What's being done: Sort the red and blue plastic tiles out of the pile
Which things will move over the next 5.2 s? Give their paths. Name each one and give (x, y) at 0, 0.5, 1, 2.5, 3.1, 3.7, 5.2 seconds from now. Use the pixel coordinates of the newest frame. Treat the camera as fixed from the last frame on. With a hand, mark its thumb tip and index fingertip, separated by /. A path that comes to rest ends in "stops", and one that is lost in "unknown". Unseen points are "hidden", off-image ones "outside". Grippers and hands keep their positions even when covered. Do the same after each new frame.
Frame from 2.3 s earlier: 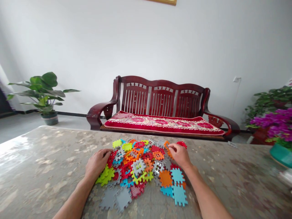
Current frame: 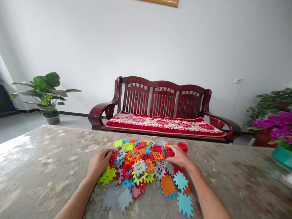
red plastic tile with cutouts: (170, 152) (171, 147) (187, 144) (182, 145) stops
right hand: (168, 158)/(166, 146) (170, 151)/(169, 144) (185, 145)/(187, 139) (182, 145)/(184, 141) (162, 153)/(160, 149) (160, 152)/(156, 144) (166, 146)/(160, 142)

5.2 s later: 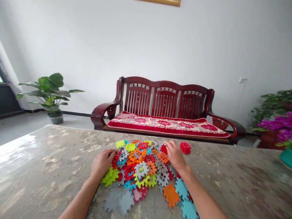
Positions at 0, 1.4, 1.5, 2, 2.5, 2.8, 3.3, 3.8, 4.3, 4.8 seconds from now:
solid red plastic tile: (164, 149) (170, 152) (173, 147) (184, 144) (185, 144) (185, 145) (185, 146) (185, 148) (193, 152) (190, 156)
right hand: (168, 147)/(162, 143) (170, 154)/(171, 152) (172, 149)/(172, 146) (183, 143)/(184, 139) (184, 143)/(186, 139) (185, 144)/(188, 140) (184, 148)/(188, 142) (184, 153)/(189, 146) (192, 155)/(195, 150) (187, 157)/(192, 155)

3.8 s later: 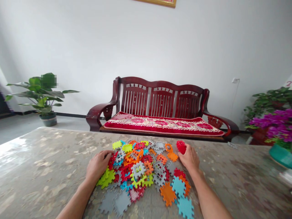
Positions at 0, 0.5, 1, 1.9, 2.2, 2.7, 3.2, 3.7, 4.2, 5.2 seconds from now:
solid red plastic tile: (182, 147) (189, 151) (186, 155) hidden hidden (187, 157) stops
solid red plastic tile: (179, 173) (179, 173) (179, 173) (179, 173) (179, 173) (179, 173) (179, 173) (179, 173) (166, 176) (167, 177)
right hand: (181, 152)/(185, 145) (189, 153)/(191, 149) (183, 155)/(188, 154) (176, 145)/(177, 143) (176, 145)/(178, 143) (180, 155)/(176, 153) (178, 162)/(175, 161) (174, 159)/(172, 156) (166, 159)/(162, 158) (180, 151)/(177, 144)

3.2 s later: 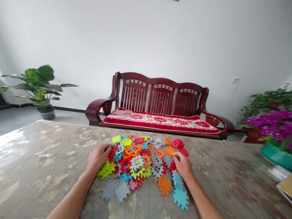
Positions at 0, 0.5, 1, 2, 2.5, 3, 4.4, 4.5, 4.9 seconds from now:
solid red plastic tile: (173, 166) (173, 166) (163, 168) stops
right hand: (175, 156)/(172, 156) (171, 154)/(169, 151) (164, 154)/(160, 153) (177, 147)/(175, 140) (171, 145)/(170, 139) (174, 152)/(170, 146) (182, 143)/(178, 133) (183, 142)/(178, 133) (184, 146)/(175, 135)

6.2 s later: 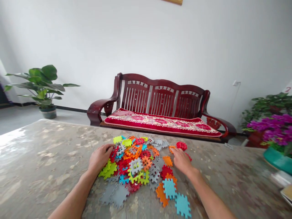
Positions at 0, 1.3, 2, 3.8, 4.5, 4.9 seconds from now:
solid red plastic tile: (166, 172) (181, 162) (176, 161) (185, 156) stops
right hand: (178, 157)/(169, 150) (185, 165)/(181, 160) (174, 163)/(173, 157) (184, 156)/(189, 153) (182, 157)/(186, 153) (188, 151)/(185, 153)

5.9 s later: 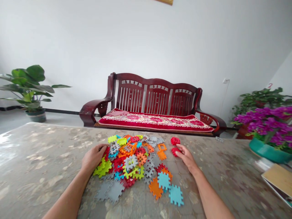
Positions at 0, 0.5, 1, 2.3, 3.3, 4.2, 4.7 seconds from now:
red plastic tile with cutouts: (161, 168) (161, 168) (161, 168) (161, 168) (162, 153) (165, 152) (177, 146)
right hand: (177, 151)/(176, 145) (174, 152)/(176, 146) (177, 153)/(177, 149) (166, 165)/(164, 165) (172, 157)/(166, 152) (167, 158)/(164, 146) (176, 148)/(179, 141)

